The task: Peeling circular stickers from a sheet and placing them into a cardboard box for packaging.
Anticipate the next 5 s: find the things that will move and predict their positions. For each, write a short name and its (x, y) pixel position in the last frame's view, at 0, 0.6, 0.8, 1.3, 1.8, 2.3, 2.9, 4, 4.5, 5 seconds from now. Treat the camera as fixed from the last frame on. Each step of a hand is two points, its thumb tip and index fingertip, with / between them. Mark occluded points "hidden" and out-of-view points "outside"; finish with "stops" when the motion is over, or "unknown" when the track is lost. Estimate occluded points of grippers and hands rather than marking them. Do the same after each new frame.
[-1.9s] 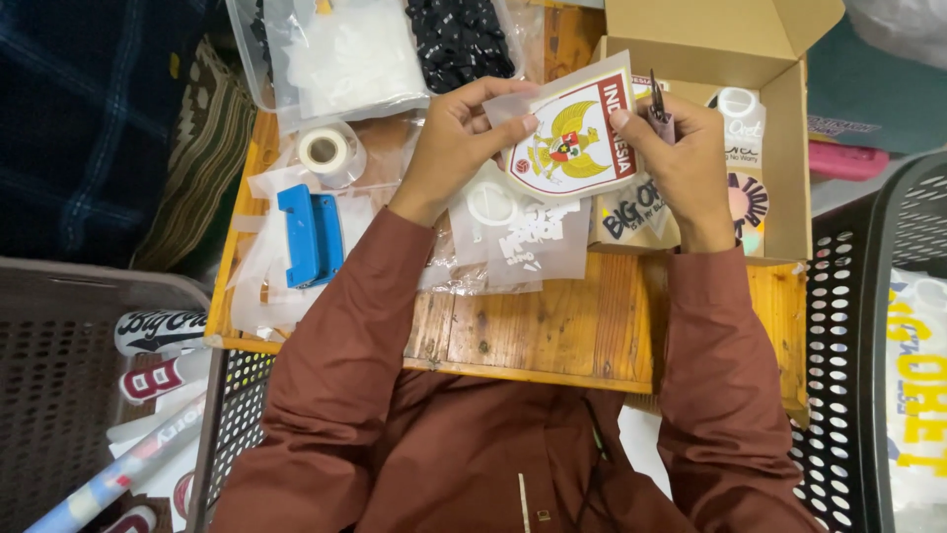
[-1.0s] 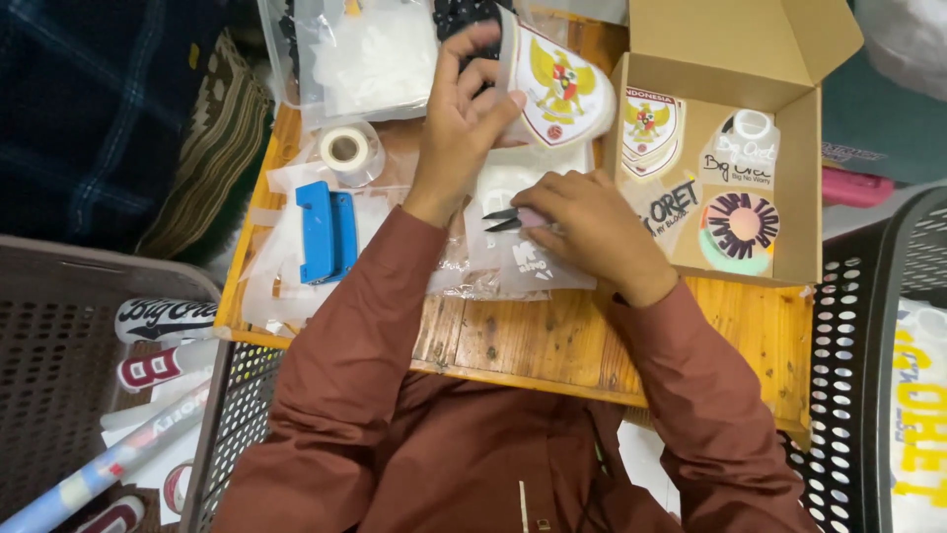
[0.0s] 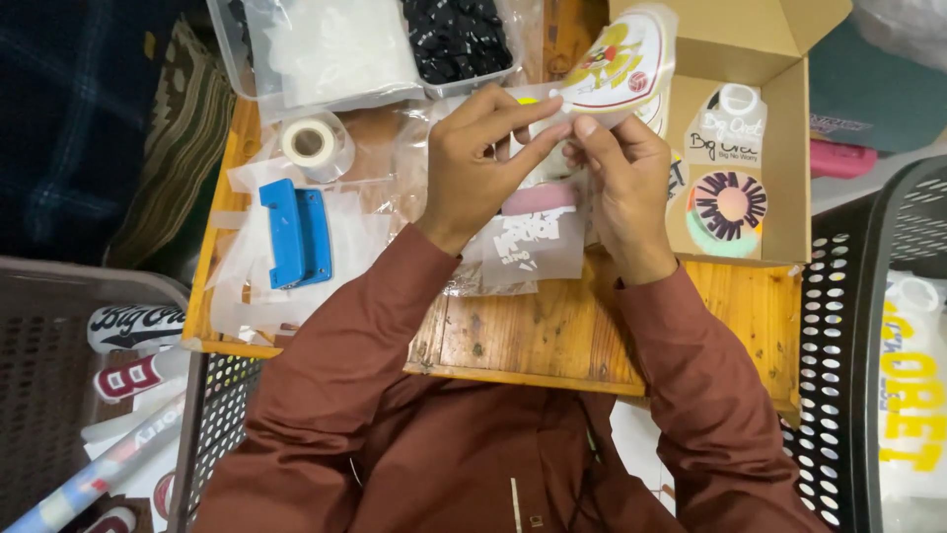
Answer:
Indonesia shield emblem sticker on translucent sheet: (618, 65) (609, 81) (604, 89) (587, 83) (596, 87) (587, 94) (576, 78) (593, 82) (592, 82) (599, 87)
left hand: (564, 127)/(559, 100) (552, 140)/(549, 139) (541, 137)/(540, 148) (540, 138)/(535, 150) (549, 137)/(545, 143) (527, 146)/(520, 157) (537, 141)/(531, 149) (544, 137)/(537, 144) (539, 134)/(532, 140) (538, 132)/(531, 132)
right hand: (585, 123)/(576, 125) (573, 135)/(569, 145) (564, 139)/(559, 140) (566, 141)/(561, 141) (568, 139)/(565, 146) (554, 152)/(553, 142) (569, 144)/(565, 147) (572, 144)/(564, 125) (573, 144)/(569, 124) (577, 141)/(572, 120)

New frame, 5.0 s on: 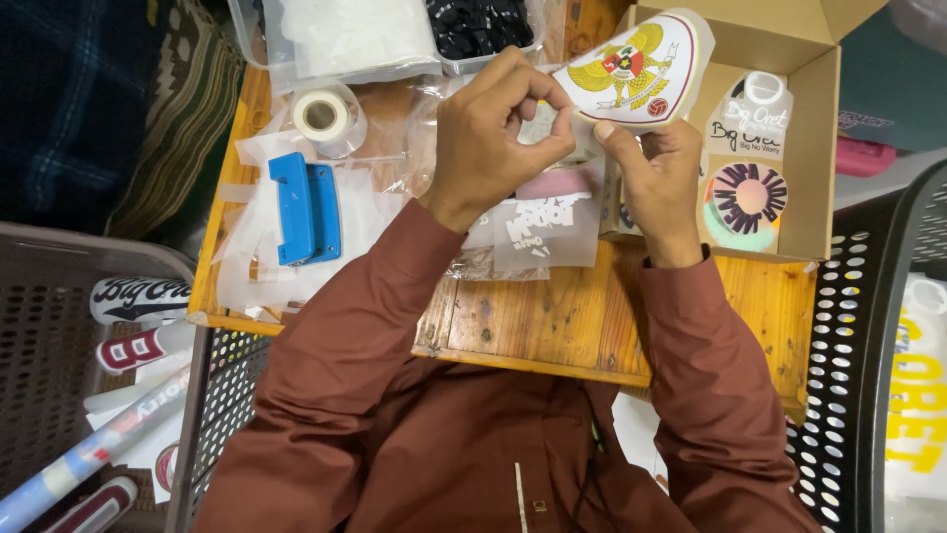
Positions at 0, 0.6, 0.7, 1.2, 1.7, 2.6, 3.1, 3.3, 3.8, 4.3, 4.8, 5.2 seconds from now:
Indonesia shield emblem sticker on translucent sheet: (630, 67) (652, 58) (652, 58) (662, 61) (637, 79) (713, 102) (548, 86) (539, 93) (546, 100) (533, 100) (540, 96) (570, 89)
left hand: (564, 112)/(557, 112) (530, 79)/(510, 73) (522, 86)/(545, 45) (562, 95)/(548, 105) (525, 109)/(551, 124) (644, 114)/(658, 113) (582, 109)/(590, 75) (577, 116)/(582, 79) (546, 81)/(545, 57) (482, 61)/(463, 78) (488, 87)/(460, 78) (528, 96)/(491, 48)
right hand: (601, 124)/(597, 102) (634, 119)/(628, 93) (635, 119)/(629, 93) (641, 117)/(634, 90) (622, 129)/(617, 108) (684, 149)/(683, 115) (588, 143)/(600, 92) (600, 126)/(603, 98) (635, 114)/(628, 120) (577, 145)/(593, 138) (604, 133)/(591, 155) (522, 267)/(523, 263)

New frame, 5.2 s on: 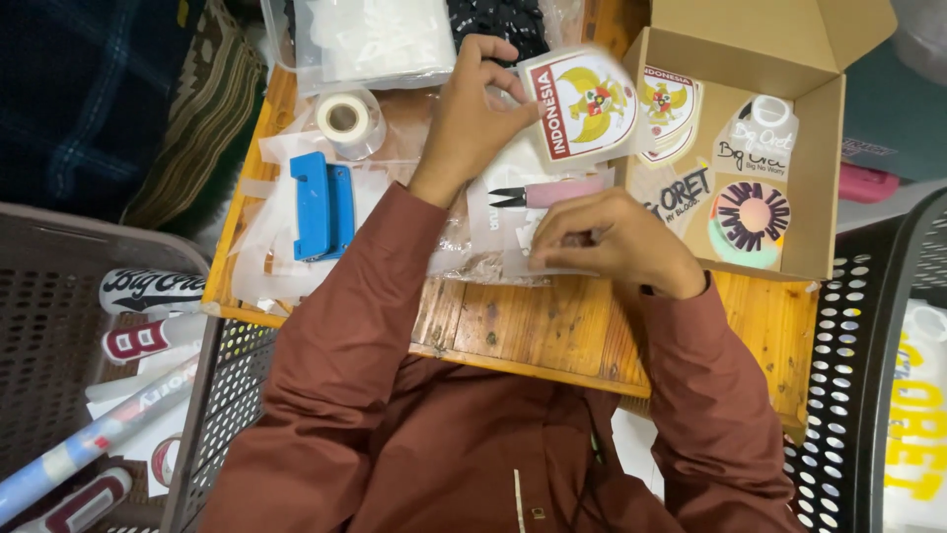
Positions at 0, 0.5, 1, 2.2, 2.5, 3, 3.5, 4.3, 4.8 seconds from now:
Indonesia shield emblem sticker on translucent sheet: (586, 104) (564, 85) (606, 73) (601, 74) (598, 78) (623, 70) (644, 73) (627, 82) (623, 75)
left hand: (546, 109)/(512, 61) (533, 64)/(543, 49) (535, 56)/(541, 39) (597, 137)/(595, 131) (591, 141)/(589, 140) (606, 153)/(600, 116) (591, 124)/(597, 120) (579, 127)/(573, 139) (582, 127)/(578, 134)
right hand: (534, 270)/(535, 267) (541, 263)/(544, 266) (625, 138)/(613, 137) (617, 129)/(644, 113) (613, 133)/(647, 108) (629, 122)/(655, 103) (627, 129)/(621, 149) (599, 145)/(592, 135) (605, 141)/(597, 130)

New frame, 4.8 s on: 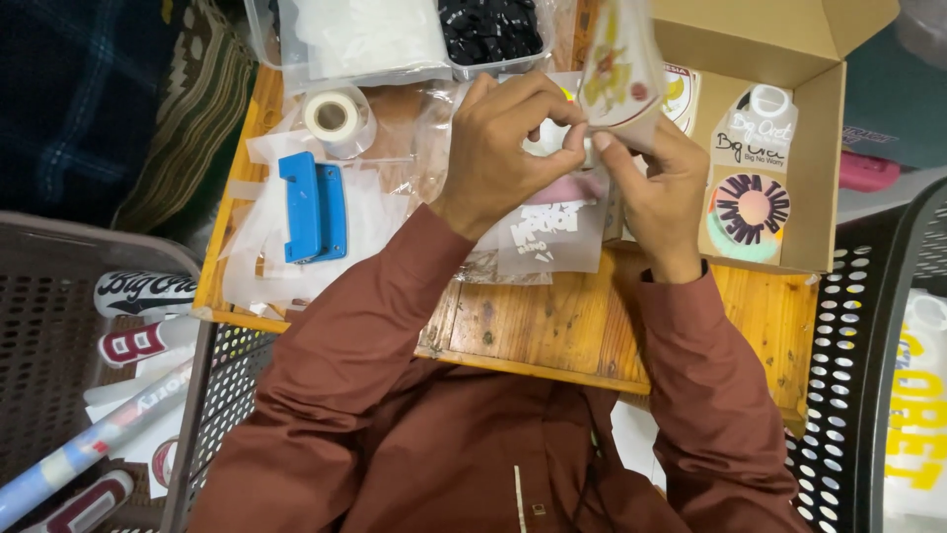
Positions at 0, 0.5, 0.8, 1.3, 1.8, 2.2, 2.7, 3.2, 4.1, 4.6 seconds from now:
Indonesia shield emblem sticker on translucent sheet: (617, 67) (613, 82) (608, 83) (630, 67) (609, 82) (598, 91) (633, 73) (613, 88) (616, 66) (645, 67)
left hand: (576, 121)/(572, 129) (568, 124)/(560, 133) (560, 133)/(553, 140) (584, 131)/(582, 130) (563, 128)/(553, 136) (560, 132)/(548, 141) (588, 131)/(582, 125) (567, 134)/(554, 140) (574, 139)/(557, 140) (593, 133)/(587, 127)
right hand: (600, 136)/(592, 125) (592, 138)/(584, 131) (592, 144)/(608, 170) (604, 136)/(600, 129) (590, 142)/(595, 156) (586, 147)/(580, 141) (605, 137)/(598, 127) (589, 143)/(589, 154) (606, 146)/(601, 138) (613, 140)/(610, 133)

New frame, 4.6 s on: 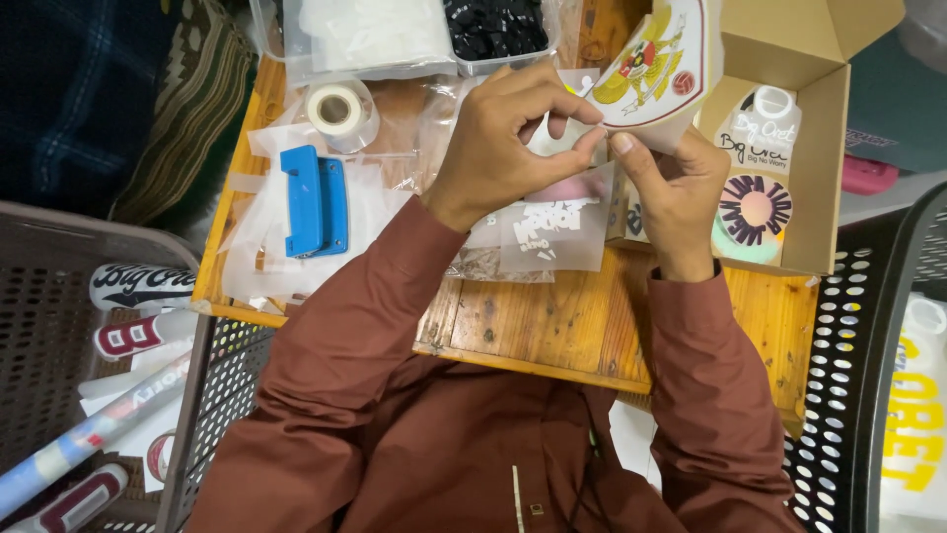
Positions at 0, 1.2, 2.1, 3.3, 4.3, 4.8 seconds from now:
Indonesia shield emblem sticker on translucent sheet: (654, 65) (680, 42) (680, 43) (647, 73) (564, 110) (552, 93)
left hand: (601, 131)/(595, 125) (582, 90)/(595, 69) (593, 127)/(616, 121) (519, 36)/(530, 13) (560, 93)/(554, 66) (550, 66)/(547, 44)
right hand: (619, 139)/(617, 131) (666, 122)/(654, 121) (672, 124)/(664, 113) (660, 132)/(646, 119) (582, 158)/(581, 143) (547, 206)/(554, 187)

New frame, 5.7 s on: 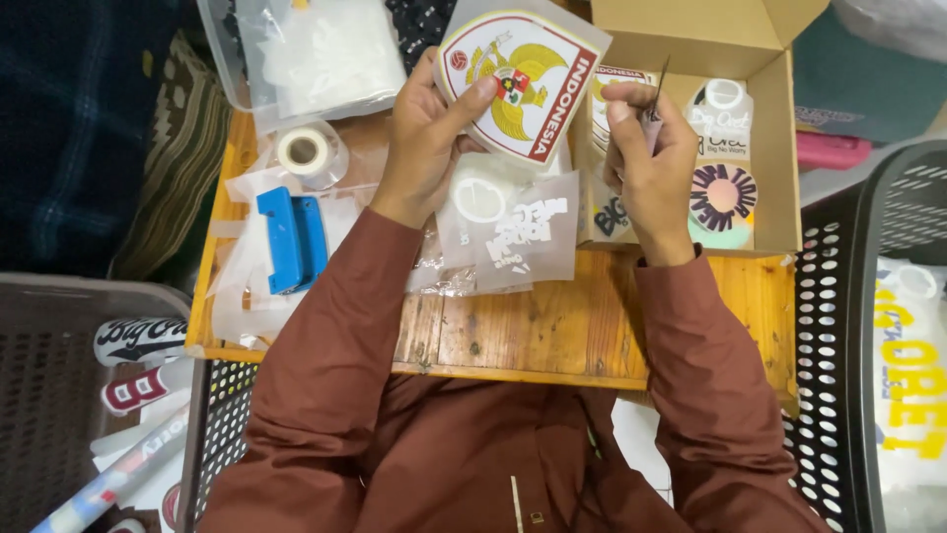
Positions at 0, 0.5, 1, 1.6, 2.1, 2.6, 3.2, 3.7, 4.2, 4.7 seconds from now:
Indonesia shield emblem sticker on translucent sheet: (518, 86) (553, 125) (554, 76) (561, 156) (554, 99) (512, 63) (534, 77) (536, 78) stops
pink thread snips with black blades: (653, 118) (671, 112) (655, 116) (661, 117) (694, 90) (602, 149) (609, 152) stops
left hand: (492, 87)/(478, 62) (538, 137)/(531, 91) (509, 99)/(517, 71) (547, 175)/(553, 150) (548, 145)/(550, 128) (538, 117)/(528, 103) (556, 143)/(540, 102) (544, 132)/(546, 107) (554, 148)/(553, 136) (550, 149)/(552, 148)
right hand: (615, 104)/(607, 101) (621, 102)/(634, 111) (602, 114)/(615, 113) (616, 109)/(616, 93) (685, 79)/(679, 58) (618, 116)/(580, 115) (625, 109)/(594, 154) (632, 108)/(600, 156) (633, 106)/(598, 156) (632, 109)/(593, 157)

